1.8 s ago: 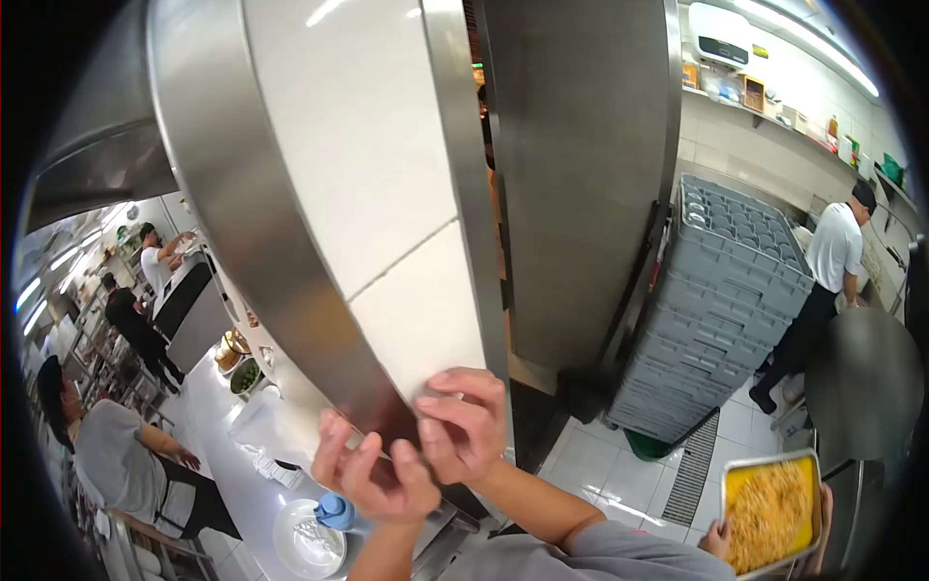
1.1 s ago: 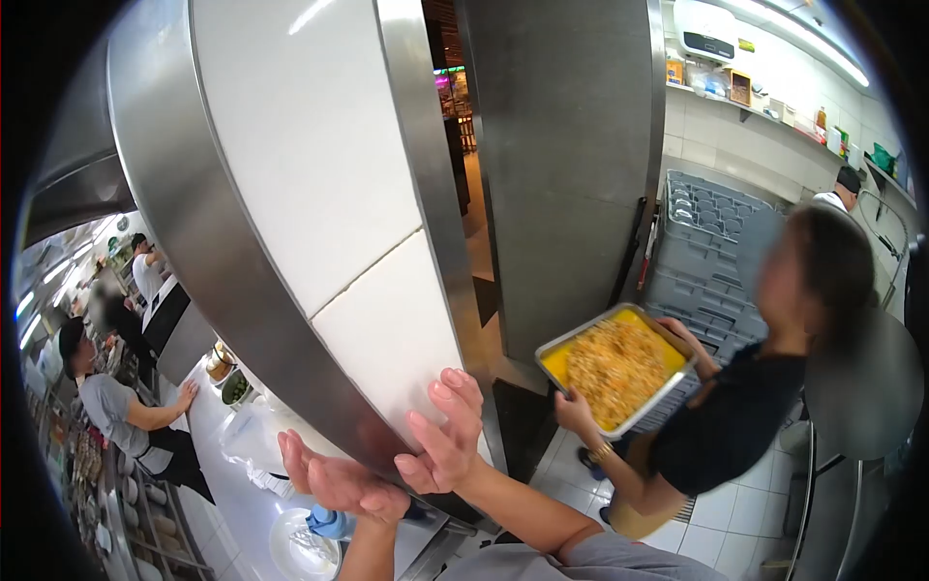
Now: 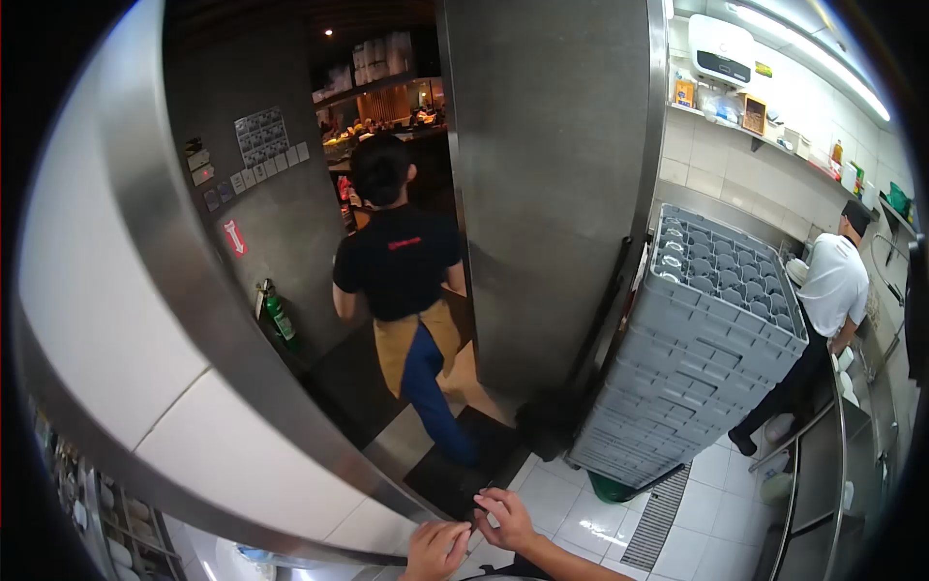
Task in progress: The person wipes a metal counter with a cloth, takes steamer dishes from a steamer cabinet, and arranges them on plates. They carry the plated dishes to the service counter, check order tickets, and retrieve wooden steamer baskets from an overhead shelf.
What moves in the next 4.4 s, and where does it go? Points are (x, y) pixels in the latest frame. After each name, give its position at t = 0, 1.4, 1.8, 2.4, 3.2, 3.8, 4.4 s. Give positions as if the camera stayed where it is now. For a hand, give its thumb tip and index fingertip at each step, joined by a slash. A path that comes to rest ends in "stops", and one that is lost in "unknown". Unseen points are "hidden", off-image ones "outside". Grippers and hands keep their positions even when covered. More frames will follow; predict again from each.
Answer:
left hand: (467, 533)/(464, 529) outside unknown
right hand: (480, 511)/(479, 497) (538, 511)/(531, 500) unknown

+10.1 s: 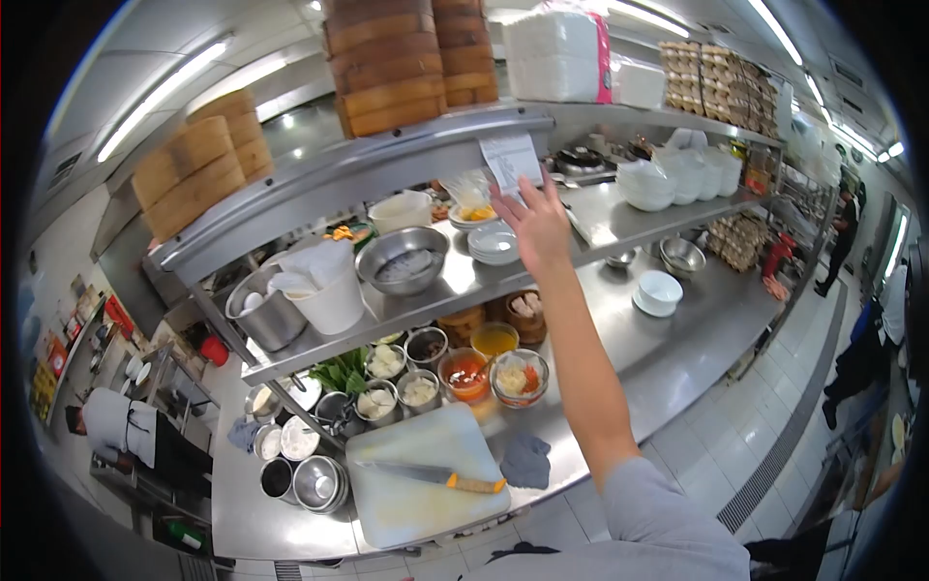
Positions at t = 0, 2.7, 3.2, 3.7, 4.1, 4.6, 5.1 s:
wooden steamer basket: hidden hidden outside (278, 13) (185, 109) (230, 215) (262, 366)
wooden steamer basket: hidden hidden outside outside outside outside (467, 129)
left hand: outside/(412, 579) outside outside unknown
right hand: (527, 179)/(530, 165) (679, 481)/(691, 470) (702, 356)/(715, 336) outside (330, 38)/outside (328, 8)/outside outside

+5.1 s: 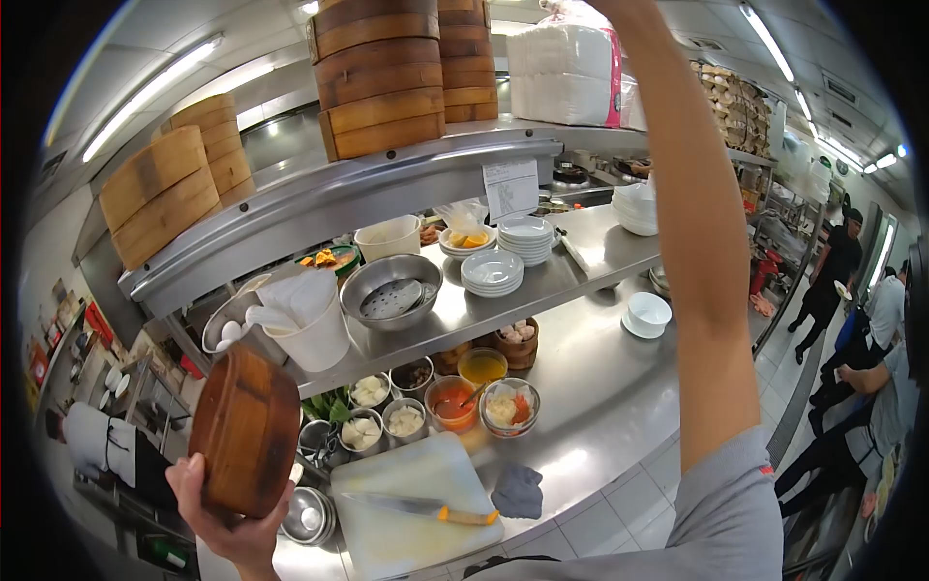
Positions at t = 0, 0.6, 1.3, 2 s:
wooden steamer basket: (244, 428) (344, 494) (393, 545) (389, 527)
wooden steamer basket: (473, 154) (574, 382) (465, 518) (456, 513)
left hand: (281, 487)/(194, 471) (365, 523)/(311, 495) (360, 546)/(371, 540) (465, 548)/(442, 528)
right hand: outside (621, 391)/(613, 366) (482, 499)/(478, 504) (494, 503)/(489, 481)

